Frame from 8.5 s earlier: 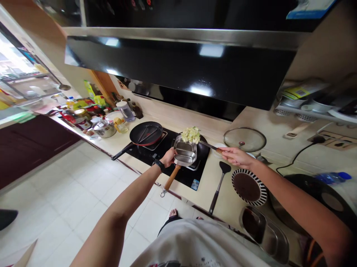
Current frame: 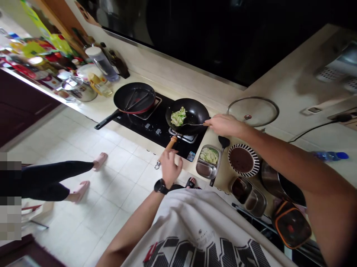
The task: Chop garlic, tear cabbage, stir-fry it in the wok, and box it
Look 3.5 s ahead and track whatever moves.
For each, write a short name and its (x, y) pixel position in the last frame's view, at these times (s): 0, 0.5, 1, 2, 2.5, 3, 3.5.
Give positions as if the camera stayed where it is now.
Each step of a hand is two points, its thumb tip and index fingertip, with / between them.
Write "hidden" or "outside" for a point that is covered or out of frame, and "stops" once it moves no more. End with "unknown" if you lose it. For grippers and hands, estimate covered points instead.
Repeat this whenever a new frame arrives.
metal spatula with wooden handle: (196, 124) (189, 116) (190, 119) (191, 117) (196, 115) (194, 115) (199, 124)
left hand: (180, 158)/(178, 151) (172, 155)/(173, 151) stops
right hand: (211, 128)/(206, 126) (204, 121)/(200, 118) (205, 125)/(199, 122) (206, 117)/(202, 116) (213, 117)/(206, 114) (210, 121)/(205, 116) (215, 139)/(210, 133)

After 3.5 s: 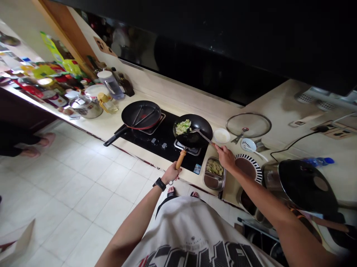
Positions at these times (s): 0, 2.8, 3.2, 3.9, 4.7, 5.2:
left hand: (183, 169)/(181, 166) (237, 221)/(233, 221) (249, 212)/(248, 215) unknown
right hand: (220, 151)/(215, 145) (271, 221)/(273, 220) (267, 215)/(267, 218) unknown

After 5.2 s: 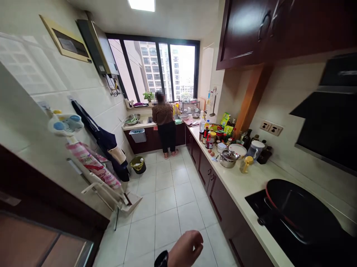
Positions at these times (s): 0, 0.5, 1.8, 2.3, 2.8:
white-handled kitchen scissors: hidden hidden (179, 105) (178, 104) (186, 112)
left hand: (199, 249)/(202, 246) (179, 162)/(179, 164) unknown

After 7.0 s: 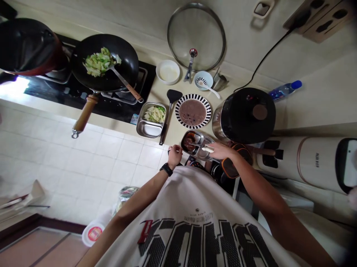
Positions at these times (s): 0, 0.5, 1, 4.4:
white-handled kitchen scissors: (203, 148) (207, 148) (211, 149) (210, 157)
left hand: (181, 148)/(181, 150) (188, 143)/(190, 140) (180, 146)/(184, 139) (161, 185)/(164, 186)

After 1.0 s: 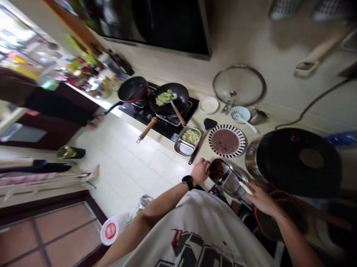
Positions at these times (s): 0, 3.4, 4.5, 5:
white-handled kitchen scissors: (241, 184) (238, 193) hidden hidden
metal tongs: hidden (193, 188) (200, 176) (201, 173)
left hand: (207, 170)/(212, 164) (183, 203)/(184, 207) (194, 186)/(192, 176) (194, 183)/(193, 178)
right hand: (244, 193)/(240, 187) (227, 184)/(232, 189) unknown

